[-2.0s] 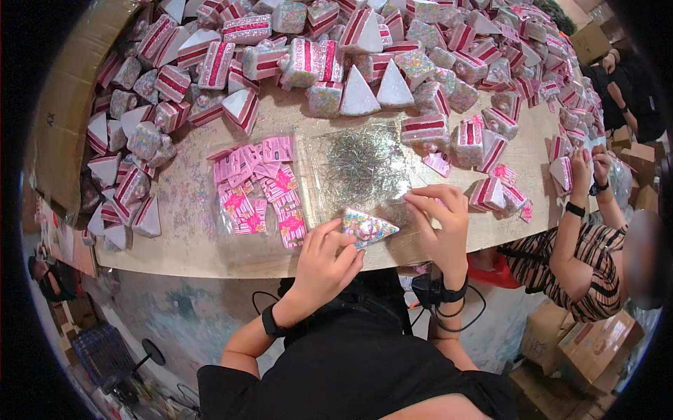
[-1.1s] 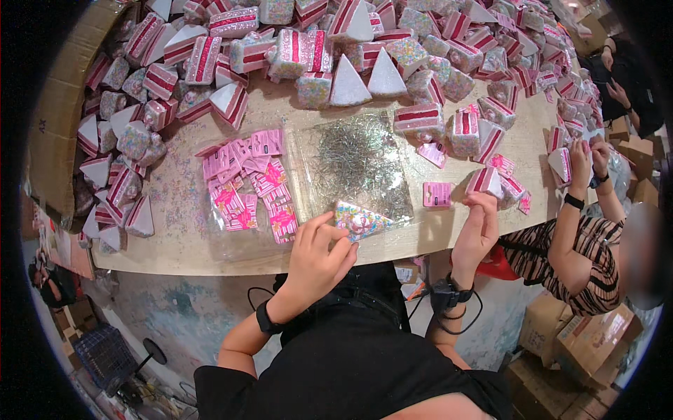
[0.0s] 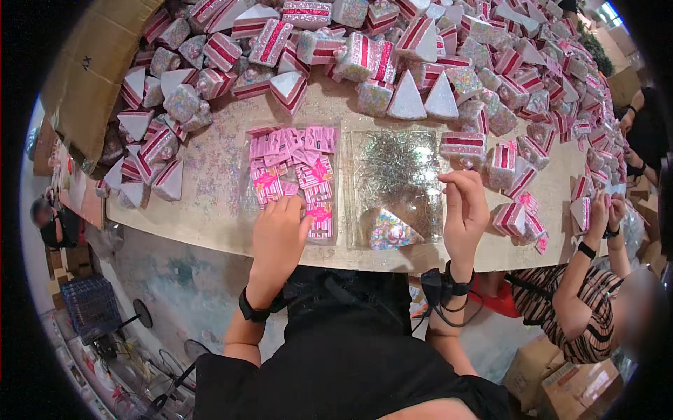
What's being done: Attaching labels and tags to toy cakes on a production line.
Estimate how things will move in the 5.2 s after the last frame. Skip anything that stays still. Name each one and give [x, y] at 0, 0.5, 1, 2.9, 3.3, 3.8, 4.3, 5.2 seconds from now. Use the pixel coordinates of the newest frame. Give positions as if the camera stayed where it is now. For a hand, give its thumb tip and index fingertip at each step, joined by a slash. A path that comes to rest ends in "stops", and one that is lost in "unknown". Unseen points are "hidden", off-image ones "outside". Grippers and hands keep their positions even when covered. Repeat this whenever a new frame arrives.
pink card tag: [289, 190] [282, 206] [371, 230] hidden hidden hidden [396, 256] [401, 257]
thin metal pin with string loop: [439, 177] [404, 214] [375, 228] hidden hidden hidden [399, 246] [404, 250]
left hand: [307, 218]/[300, 206] [294, 201]/[293, 191] [365, 247]/[362, 230] [382, 285]/[380, 280] [387, 271]/[381, 266] [384, 258]/[386, 230] [379, 250]/[384, 210] [384, 254]/[388, 215]
right hand: [446, 186]/[441, 178] [420, 214]/[420, 205] [373, 234]/[377, 228] [389, 288]/[388, 285] [394, 278]/[394, 265] [401, 259]/[409, 250] [399, 247]/[405, 246] [406, 254]/[410, 252]

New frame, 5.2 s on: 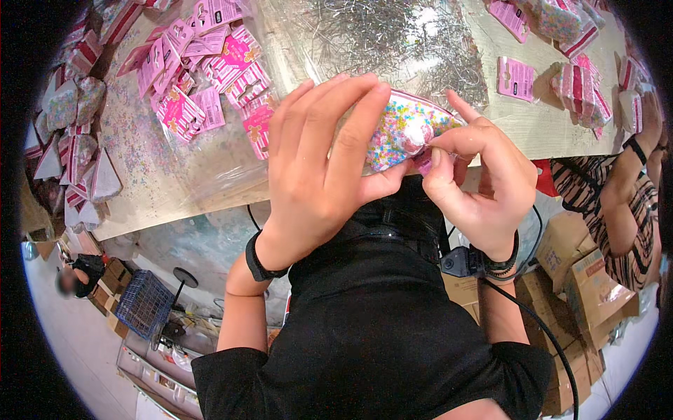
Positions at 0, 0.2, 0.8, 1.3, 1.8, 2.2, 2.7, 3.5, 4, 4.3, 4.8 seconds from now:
glittery toy cake slice with sprinkles: [405, 129] [410, 128] [426, 114] [431, 116] [406, 131] hidden hidden hidden hidden hidden hidden
pink card tag: [424, 161] [428, 167] [451, 174] [470, 179] [489, 187] hidden hidden hidden hidden hidden hidden
pink card tag: hidden hidden hidden hidden hidden hidden [189, 107] [243, 113] [157, 124] [201, 85] [226, 102]
thin metal pin with string loop: hidden hidden hidden hidden hidden hidden hidden [405, 37] [414, 53] [421, 29] [437, 51]
left hand: [390, 152]/[381, 86] [400, 158]/[392, 95] [411, 149]/[391, 82] [417, 151]/[388, 84] [405, 162]/[378, 91] [201, 113]/[160, 78] [197, 109]/[175, 84] [174, 123]/[195, 75] [143, 140]/[180, 92] [173, 122]/[186, 109] [235, 136]/[231, 95]
right hand: [431, 151]/[439, 150] [437, 152]/[445, 151] [443, 136]/[441, 129] [447, 131]/[447, 121] [447, 113]/[460, 110] unknown

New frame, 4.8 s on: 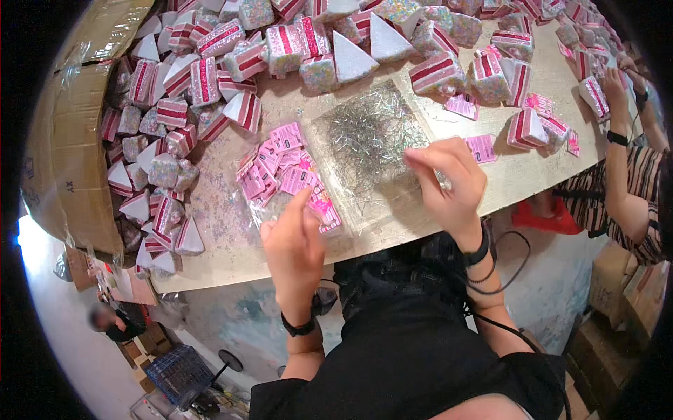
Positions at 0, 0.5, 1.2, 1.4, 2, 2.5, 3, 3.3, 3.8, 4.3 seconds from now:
pink card tag: [301, 195] [321, 208] [371, 157] [373, 200] [398, 180] hidden hidden hidden hidden [441, 226]
thin metal pin with string loop: [405, 154] [401, 150] [409, 168] [405, 172] [404, 185] hidden hidden hidden [390, 220] hidden
left hand: [306, 215]/[304, 191] [298, 210]/[295, 193] [368, 202]/[363, 169] [376, 203]/[364, 163] [386, 200]/[381, 177] [390, 230]/[402, 218] [383, 258]/[389, 249] [376, 226]/[372, 221] [359, 211]/[361, 211] [238, 127]/[242, 102]
right hand: [411, 154]/[413, 146] [408, 154]/[410, 143] [414, 170]/[421, 159] [410, 172]/[418, 161] [406, 189]/[411, 178] [406, 229]/[401, 218] [407, 258]/[400, 256] [388, 225]/[379, 215] [402, 214]/[397, 212] [426, 191]/[425, 190]

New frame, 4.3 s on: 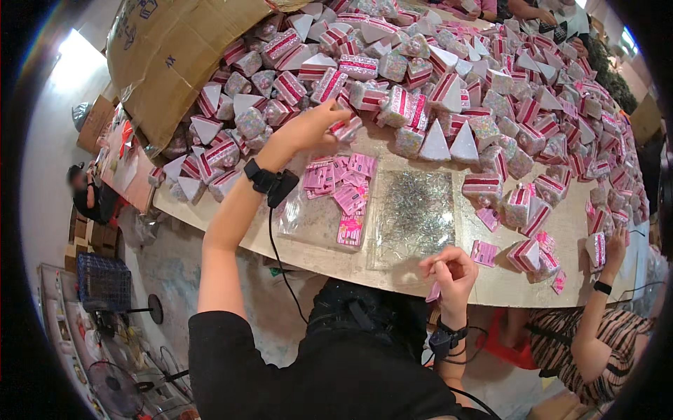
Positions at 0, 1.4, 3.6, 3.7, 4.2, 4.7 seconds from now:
glittery toy cake slice with sprinkles: [343, 125] [375, 222] [388, 272] [392, 295] [370, 315] [370, 312]
pink card tag: [433, 291] [415, 267] hidden hidden hidden [389, 352]
thin metal pin with string loop: hidden [421, 238] [421, 291] [413, 319] [387, 329] [370, 349]
left hand: [330, 138]/[345, 123] [372, 240]/[350, 189] [375, 282]/[385, 263] [368, 303]/[385, 285] [349, 327]/[361, 312] [354, 349]/[363, 346]
right hand: [436, 261]/[436, 260] [431, 247]/[436, 244] [432, 293]/[432, 286] [422, 317]/[425, 309] [390, 332]/[389, 330] [370, 352]/[374, 348]

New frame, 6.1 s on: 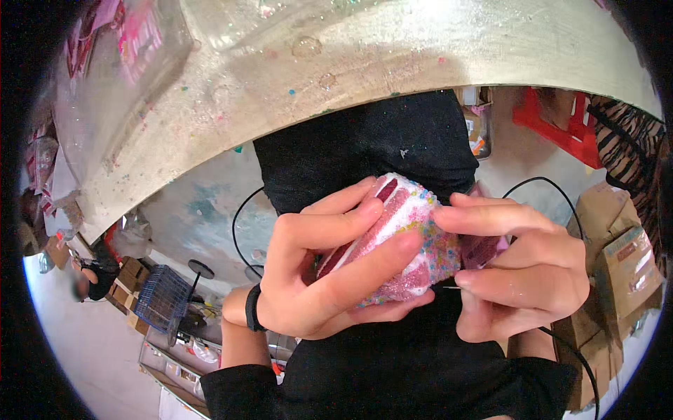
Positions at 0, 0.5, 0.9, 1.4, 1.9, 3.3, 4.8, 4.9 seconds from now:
glittery toy cake slice with sprinkles: [391, 241] [373, 235] [362, 220] [383, 216] [388, 204] stops
pink card tag: [482, 246] [462, 238] [465, 232] [433, 214] [432, 214] [441, 220] hidden hidden
thin metal pin with string loop: [449, 286] [428, 283] [424, 255] [425, 221] [423, 211] hidden hidden hidden
left hand: [416, 295]/[412, 234] [402, 274]/[394, 236] [384, 244]/[401, 227] [398, 237]/[403, 196] [403, 233]/[405, 193] [409, 231]/[410, 189] [411, 226]/[423, 198] [411, 225]/[421, 200]
right hand: [460, 280]/[466, 287] [440, 279]/[444, 285] [433, 266]/[441, 271] [430, 229]/[445, 224] [439, 222]/[443, 215] [447, 215]/[449, 211] [450, 221]/[445, 214] [450, 220]/[445, 217]

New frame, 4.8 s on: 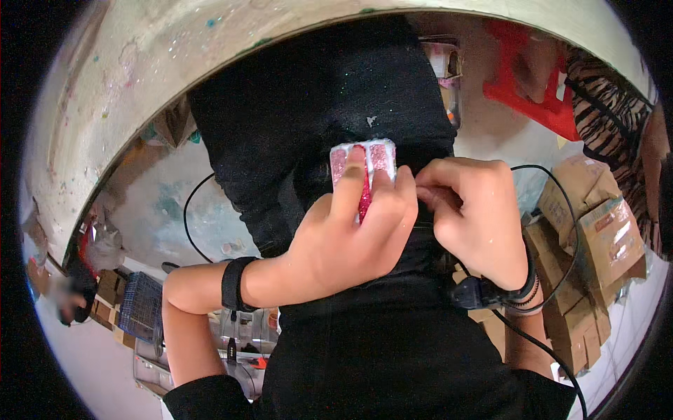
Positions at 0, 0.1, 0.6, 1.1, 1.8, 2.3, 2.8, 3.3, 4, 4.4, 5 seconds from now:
glittery toy cake slice with sprinkles: [363, 176] [362, 179] [363, 161] [343, 157] [356, 160] [353, 163] [356, 164] [351, 153] [328, 109] stops
pink card tag: hidden hidden hidden [452, 157] [427, 217] [422, 214] hidden hidden hidden hidden hidden
thin metal pin with string loop: hidden hidden hidden hidden hidden [391, 174] [395, 171] [406, 172] [391, 212] [374, 223] [379, 230]
left hand: [387, 204]/[400, 171] [388, 203]/[398, 173] [376, 185]/[392, 164] [353, 180]/[372, 153] [364, 181]/[380, 151] [360, 187]/[374, 151] [365, 186]/[379, 153] [360, 181]/[364, 133] [374, 218]/[377, 200] [370, 240]/[371, 228] [370, 237]/[368, 230]
right hand: [432, 196]/[427, 188] [432, 195]/[426, 191] [414, 176]/[413, 179] [385, 195]/[396, 181] [395, 172]/[386, 183] [403, 187]/[398, 179] [405, 190]/[403, 178] [429, 176]/[420, 179] [413, 199]/[402, 206] [387, 230]/[388, 222] [387, 236]/[392, 231]

